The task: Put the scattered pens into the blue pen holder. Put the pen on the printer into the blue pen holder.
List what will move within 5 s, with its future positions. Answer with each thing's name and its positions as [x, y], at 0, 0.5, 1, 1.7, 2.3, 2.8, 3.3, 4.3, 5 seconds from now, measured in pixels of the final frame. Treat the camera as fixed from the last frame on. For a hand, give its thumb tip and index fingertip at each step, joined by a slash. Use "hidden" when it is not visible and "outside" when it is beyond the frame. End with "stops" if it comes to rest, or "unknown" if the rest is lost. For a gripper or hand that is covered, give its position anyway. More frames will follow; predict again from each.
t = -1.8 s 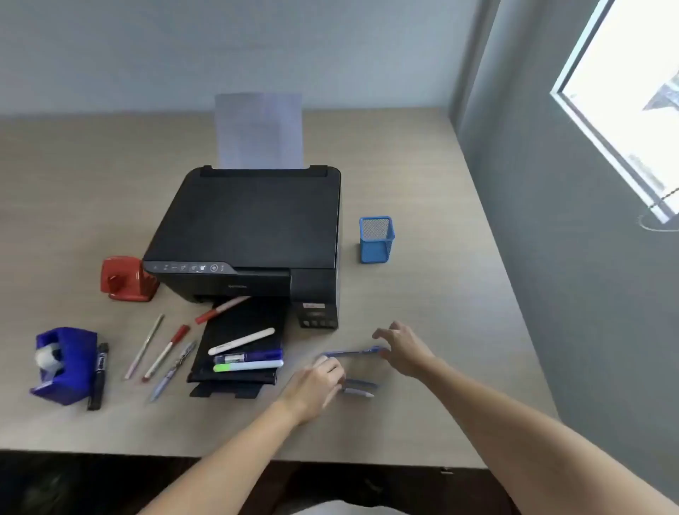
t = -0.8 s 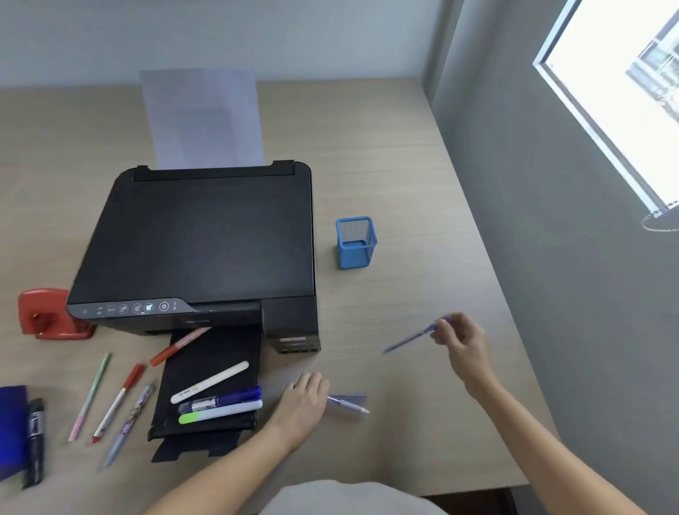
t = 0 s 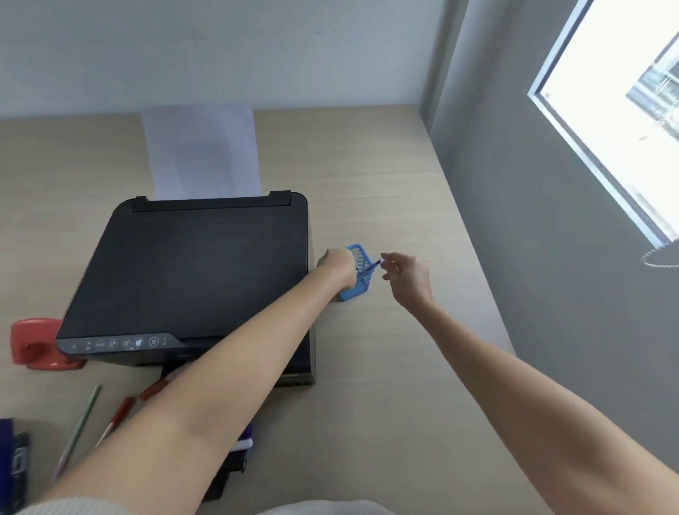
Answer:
orange-capped pink pen: [159, 385] [159, 385] [181, 371] [112, 389] [267, 248] [349, 250] stops
cream white pen: [198, 422] [198, 422] [190, 424] [208, 398] [354, 262] [352, 268] [328, 281] [328, 281] hidden
thick blue marker: [246, 432] [246, 432] [246, 432] [246, 432] [246, 432] [246, 432] [246, 432] [225, 390] [357, 270]
green-capped white highlighter: [242, 445] [242, 445] [242, 445] [242, 445] [242, 445] [242, 445] [219, 447] [204, 431] [268, 345]
blue mesh pen holder: [358, 273] [343, 280] stops
left hand: [345, 279]/[339, 277] [165, 405]/[173, 407] [149, 398]/[148, 389] [58, 419]/[63, 421] [230, 252]/[235, 249] [327, 258]/[326, 243] [174, 465]/[176, 458] [170, 442]/[164, 450] [332, 257]/[329, 257]
right hand: [391, 263]/[383, 258] [341, 380]/[334, 386] [230, 407]/[215, 395] [251, 398]/[239, 382] [384, 273]/[381, 278] [363, 266]/[361, 256] [228, 427]/[227, 417] [252, 393]/[250, 385] [371, 264]/[375, 271]

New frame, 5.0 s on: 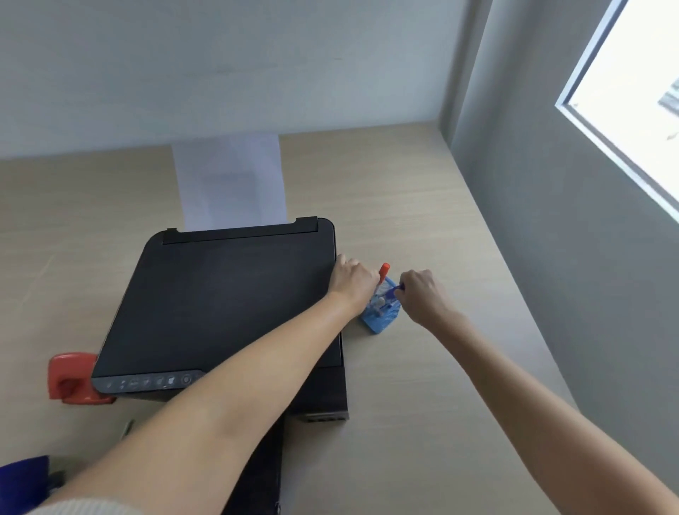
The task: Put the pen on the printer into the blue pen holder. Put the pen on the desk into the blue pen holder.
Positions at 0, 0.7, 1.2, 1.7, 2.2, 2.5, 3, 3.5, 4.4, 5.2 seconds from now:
green-capped white highlighter: [316, 362] [368, 286] stops
pastel green pen and black marker: [127, 429] [127, 429] [127, 429] [99, 470] [76, 463] [23, 391] [325, 281] [351, 277] [384, 273] [384, 273]
red-and-white pen and patterned pen: [138, 476] [138, 476] [138, 476] [133, 477] [152, 457] [61, 400] [404, 260] [409, 270] [391, 258] [391, 258]
blue mesh pen holder: [381, 310] [381, 310] [381, 310] [381, 310] [381, 310] [381, 310] [381, 310] [381, 310] [386, 284] [367, 288]
left hand: [363, 283]/[360, 282] [98, 350]/[105, 339] [86, 481]/[100, 465] outside [48, 506]/[59, 482] [6, 414]/[23, 405] [322, 290]/[332, 286] [373, 287]/[373, 285] [373, 255]/[377, 271] [252, 213]/[267, 227]
right hand: [404, 289]/[408, 296] [181, 313]/[182, 310] [131, 492]/[136, 466] [138, 462]/[160, 433] [132, 451]/[149, 438] [37, 420]/[44, 420] [402, 225]/[401, 252] [394, 264]/[396, 281] [411, 248]/[381, 270] [308, 192]/[307, 221]

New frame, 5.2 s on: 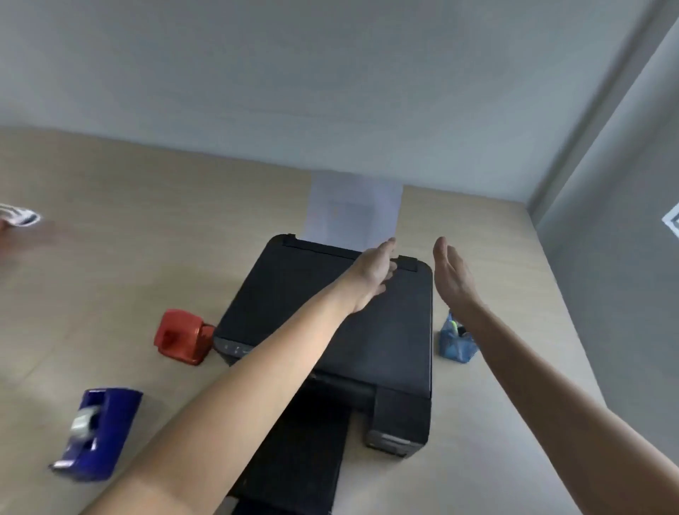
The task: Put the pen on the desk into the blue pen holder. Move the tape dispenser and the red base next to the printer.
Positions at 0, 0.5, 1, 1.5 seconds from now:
blue tape dispenser: [98, 432] [98, 432] [101, 423] [100, 348]
red hole punch: [184, 337] [184, 337] [172, 342] [179, 252]
left hand: [392, 242]/[389, 256] [114, 384]/[89, 392] [99, 425]/[78, 419] [108, 340]/[87, 347]
right hand: [441, 238]/[427, 261] [186, 292]/[208, 279] [180, 336]/[186, 335] [194, 254]/[200, 251]

